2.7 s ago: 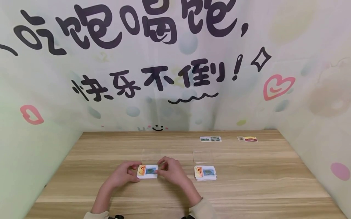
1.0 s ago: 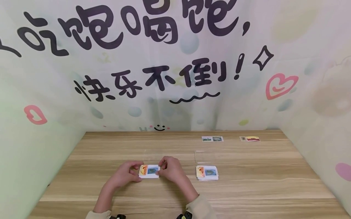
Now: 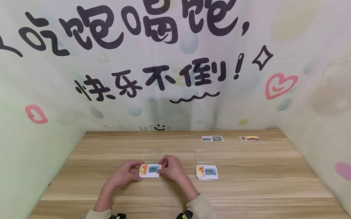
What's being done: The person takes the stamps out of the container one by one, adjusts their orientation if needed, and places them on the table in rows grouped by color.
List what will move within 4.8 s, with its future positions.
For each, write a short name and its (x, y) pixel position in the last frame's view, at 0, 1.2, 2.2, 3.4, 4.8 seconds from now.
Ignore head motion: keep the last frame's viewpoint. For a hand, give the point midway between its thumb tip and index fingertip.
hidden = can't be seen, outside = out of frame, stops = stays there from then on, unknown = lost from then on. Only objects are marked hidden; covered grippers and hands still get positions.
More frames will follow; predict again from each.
blue-green postage stamp: (155, 169) (157, 167) (159, 168) (167, 160) (175, 153)
right hand: (158, 169) (161, 164) (163, 164) (170, 158) (179, 152)

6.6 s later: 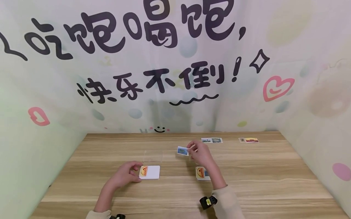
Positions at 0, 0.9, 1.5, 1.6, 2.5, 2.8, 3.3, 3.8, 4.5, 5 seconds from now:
blue-green postage stamp: (183, 151) (187, 150) (189, 150) (189, 149) (192, 146) (193, 145) (194, 143) (195, 142) stops
right hand: (187, 150) (191, 149) (193, 148) (193, 148) (196, 145) (197, 144) (198, 142) (199, 140) stops

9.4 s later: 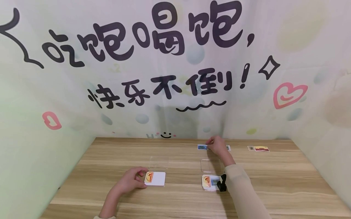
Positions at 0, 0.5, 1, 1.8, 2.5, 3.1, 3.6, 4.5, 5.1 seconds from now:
right hand: (206, 146) (207, 146) (206, 146) (202, 147) (200, 148) (197, 149) (193, 151) (184, 155) (177, 157)

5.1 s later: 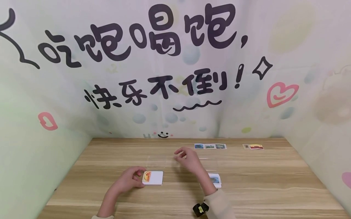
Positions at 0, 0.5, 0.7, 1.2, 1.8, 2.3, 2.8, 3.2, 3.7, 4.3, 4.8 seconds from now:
right hand: (174, 156) (169, 157) (167, 157) (162, 158) (158, 160) (154, 161) (152, 162) (150, 163) (148, 166) (148, 170) (148, 172)

